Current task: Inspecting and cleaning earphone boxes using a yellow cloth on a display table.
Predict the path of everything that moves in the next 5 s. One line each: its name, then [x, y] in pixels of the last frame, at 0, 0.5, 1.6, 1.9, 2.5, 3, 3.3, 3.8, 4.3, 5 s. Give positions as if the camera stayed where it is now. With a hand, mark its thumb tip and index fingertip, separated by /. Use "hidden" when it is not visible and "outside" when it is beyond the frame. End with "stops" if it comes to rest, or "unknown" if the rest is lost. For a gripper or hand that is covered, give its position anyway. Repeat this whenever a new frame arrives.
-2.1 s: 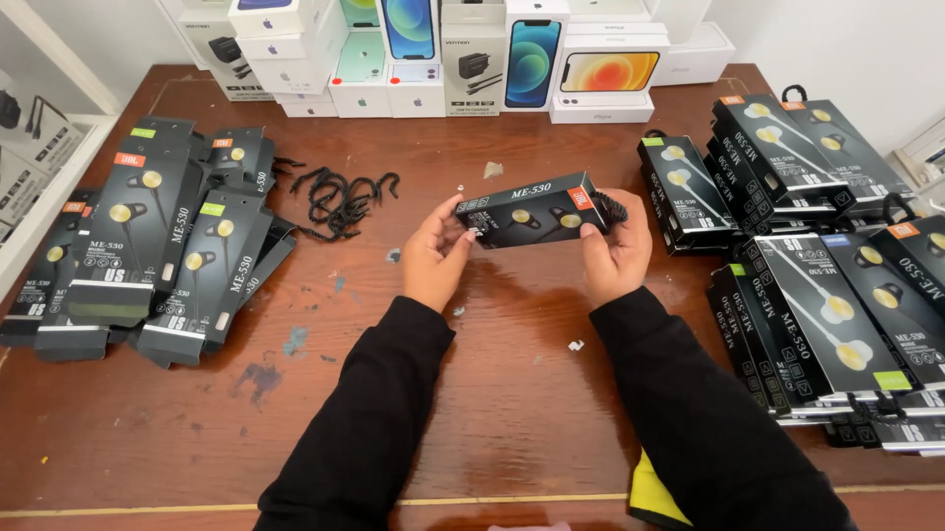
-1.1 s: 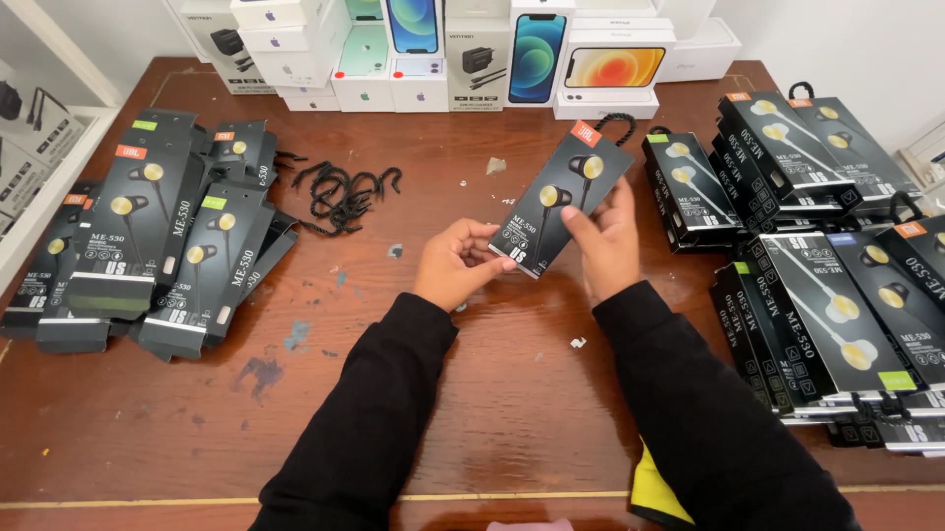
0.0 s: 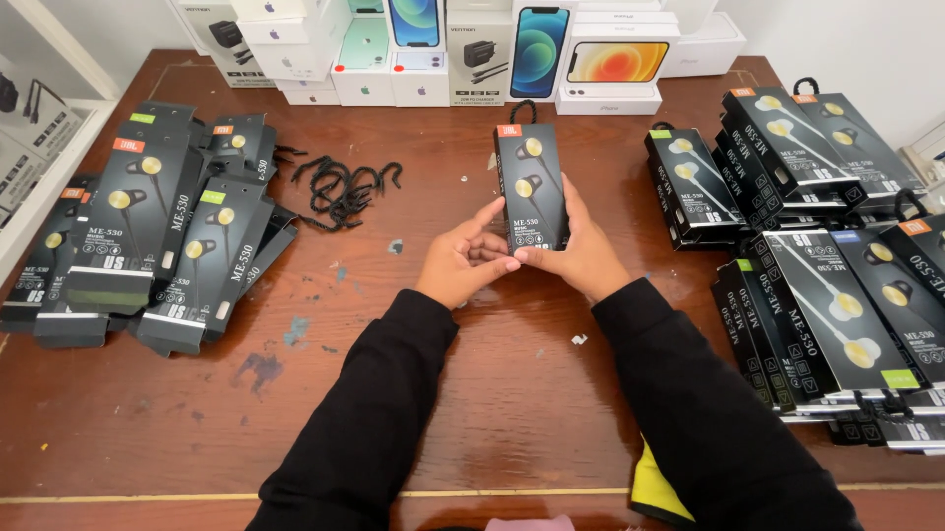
black JBL ME-530 earphone box with cord handle: [532, 189] [529, 174] [560, 203] [551, 209] [529, 203] [506, 231] [508, 230] [504, 228] [500, 225] [500, 220]
left hand: [515, 265]/[499, 200] [499, 250]/[489, 194] [516, 271]/[506, 189] [492, 262]/[502, 189] [487, 248]/[486, 179] [487, 243]/[478, 175] [486, 243]/[478, 175] [475, 235]/[470, 172] [463, 230]/[459, 171] [453, 225]/[456, 170]
right hand: [503, 256]/[556, 167] [543, 249]/[565, 151] [509, 268]/[529, 204] [514, 251]/[542, 190] [558, 229]/[586, 173] [517, 289]/[531, 224] [527, 279]/[544, 209] [528, 269]/[547, 196] [553, 241]/[545, 203] [551, 234]/[548, 213]

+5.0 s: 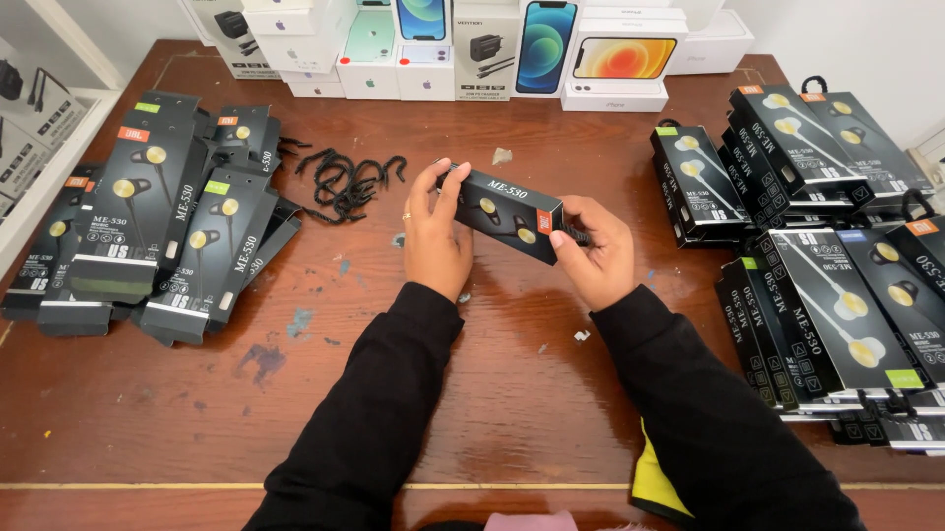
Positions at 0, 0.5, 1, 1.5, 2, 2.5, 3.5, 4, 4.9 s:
black JBL ME-530 earphone box with cord handle: [505, 214] [507, 216] [506, 209] [511, 194] [519, 188] [525, 192] [558, 203] stops
left hand: [457, 219]/[462, 163] [453, 217]/[469, 171] [452, 216]/[468, 167] [468, 220]/[436, 154] [455, 214]/[441, 166] [447, 203]/[450, 173] [477, 224]/[488, 196] [496, 234]/[496, 206] [485, 226]/[492, 205]
right hand: [556, 229]/[553, 208] [564, 221]/[552, 221] [565, 212]/[556, 208] [570, 200]/[563, 179] [587, 189]/[587, 155] [600, 185]/[584, 162] [630, 195]/[622, 166] [596, 191]/[667, 154] [575, 190]/[614, 163]

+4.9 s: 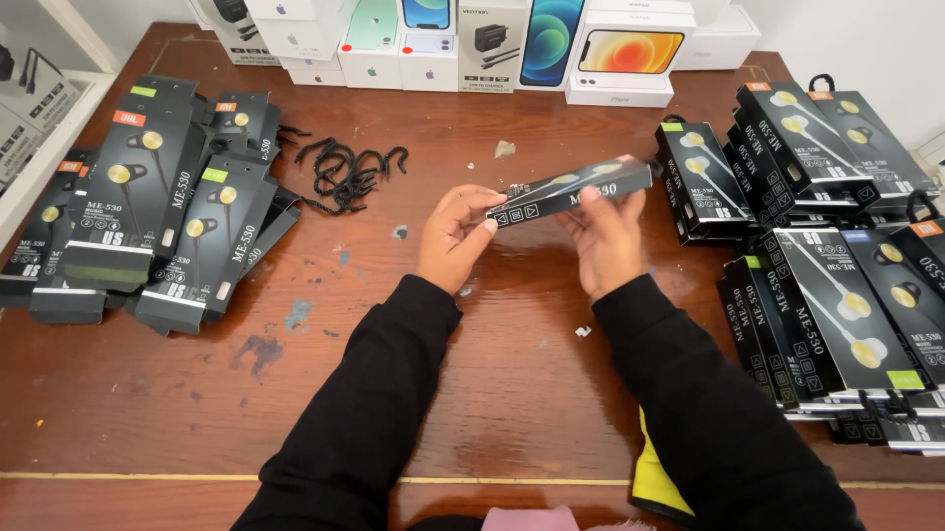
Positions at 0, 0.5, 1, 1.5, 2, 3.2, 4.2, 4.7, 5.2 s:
black JBL ME-530 earphone box with cord handle: [569, 193] [568, 197] [573, 197] [579, 197] [582, 199] [563, 231] [548, 249] [516, 219] [512, 221]
left hand: [492, 219]/[500, 199] [489, 220]/[502, 202] [499, 229]/[498, 190] [521, 249]/[506, 193] [527, 258]/[511, 197] [533, 273]/[530, 200] [550, 278]/[541, 205] [529, 252]/[509, 184] [541, 255]/[514, 187]
right hand: [585, 185]/[624, 158] [640, 177]/[619, 164] [645, 188]/[635, 164] [634, 190]/[631, 161] [576, 196]/[604, 165] [548, 244]/[600, 170] [519, 275]/[563, 197] [541, 243]/[554, 190] [530, 248]/[545, 199]

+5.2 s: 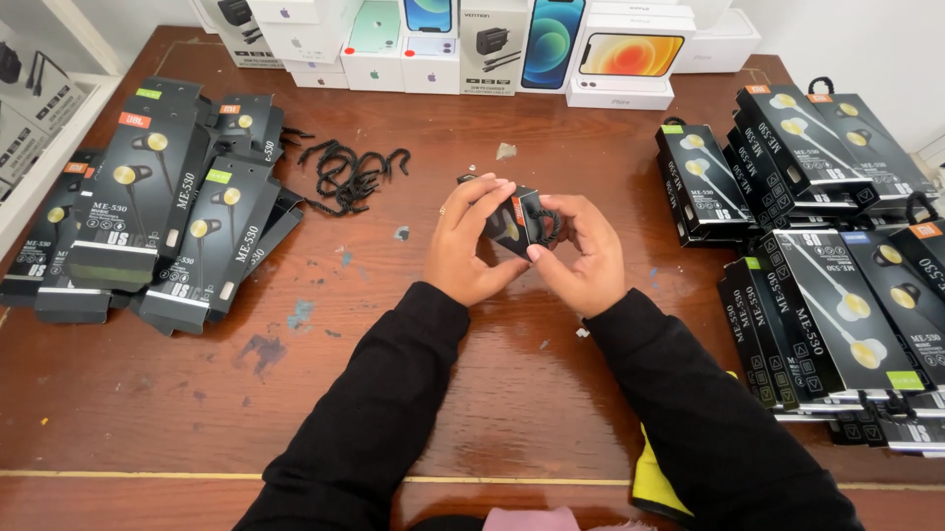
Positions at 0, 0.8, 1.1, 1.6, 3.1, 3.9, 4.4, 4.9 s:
black JBL ME-530 earphone box with cord handle: [511, 220] [509, 220] [508, 221] [507, 221] [496, 202] [474, 187] [487, 195] [516, 219]
left hand: [540, 253]/[513, 187] [543, 255]/[521, 189] [541, 250]/[522, 190] [542, 251]/[524, 190] [537, 254]/[542, 204] [528, 229]/[528, 210] [536, 240]/[524, 205] [522, 253]/[505, 225]
right hand: [528, 246]/[544, 198] [529, 242]/[538, 204] [526, 242]/[541, 200] [527, 241]/[541, 200] [547, 242]/[549, 209] [557, 228]/[571, 183] [547, 231]/[564, 185] [549, 219]/[573, 193]

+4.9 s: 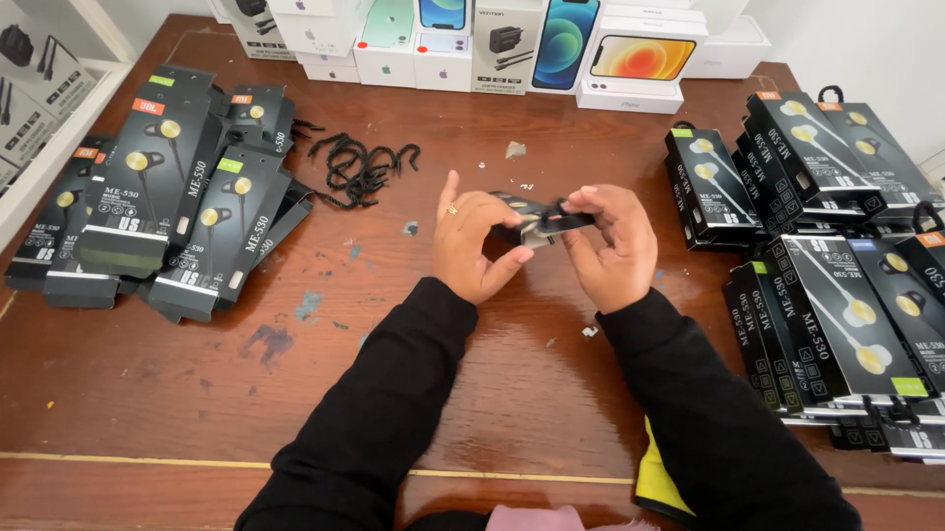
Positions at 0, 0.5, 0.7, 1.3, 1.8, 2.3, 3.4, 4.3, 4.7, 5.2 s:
black JBL ME-530 earphone box with cord handle: [529, 217] [516, 207] [511, 205] [531, 204] [538, 207] [516, 201] [501, 202] [508, 194] stops
left hand: [534, 251]/[517, 223] [514, 214]/[502, 236] [518, 216]/[504, 238] [526, 221]/[525, 220] [531, 226]/[530, 229] [525, 224]/[509, 238] [534, 226]/[518, 237] [529, 218]/[526, 210] [532, 215]/[535, 206] [530, 218]/[536, 211]
right hand: [561, 218]/[586, 193] [547, 231]/[561, 222] [528, 231]/[542, 223] [551, 226]/[563, 213] [562, 209]/[566, 216] [560, 215]/[569, 212] [541, 221]/[547, 224] [537, 221]/[545, 221] [547, 222]/[552, 227] [535, 219]/[545, 229]

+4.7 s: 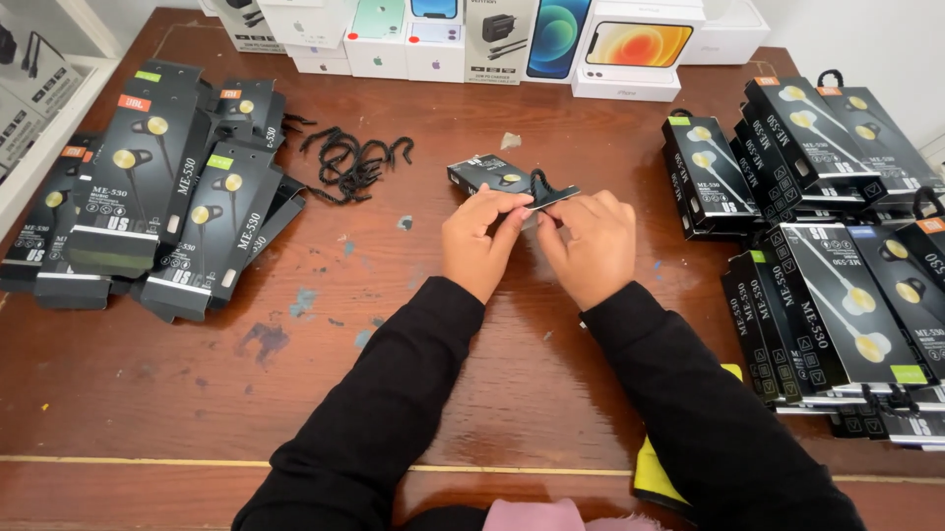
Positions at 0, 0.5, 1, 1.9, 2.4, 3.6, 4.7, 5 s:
left hand: [529, 208]/[531, 199] [527, 210]/[532, 203] [512, 204]/[527, 184] [525, 209]/[526, 193] [527, 211]/[531, 202] [526, 207]/[527, 197] [533, 219]/[527, 204] [515, 206]/[501, 192]
right hand: [543, 214]/[549, 219] [531, 212]/[541, 222] [539, 211]/[562, 199] [536, 216]/[546, 209] [544, 209]/[551, 216] [551, 205]/[553, 209] [558, 198]/[577, 171] [526, 220]/[541, 213]

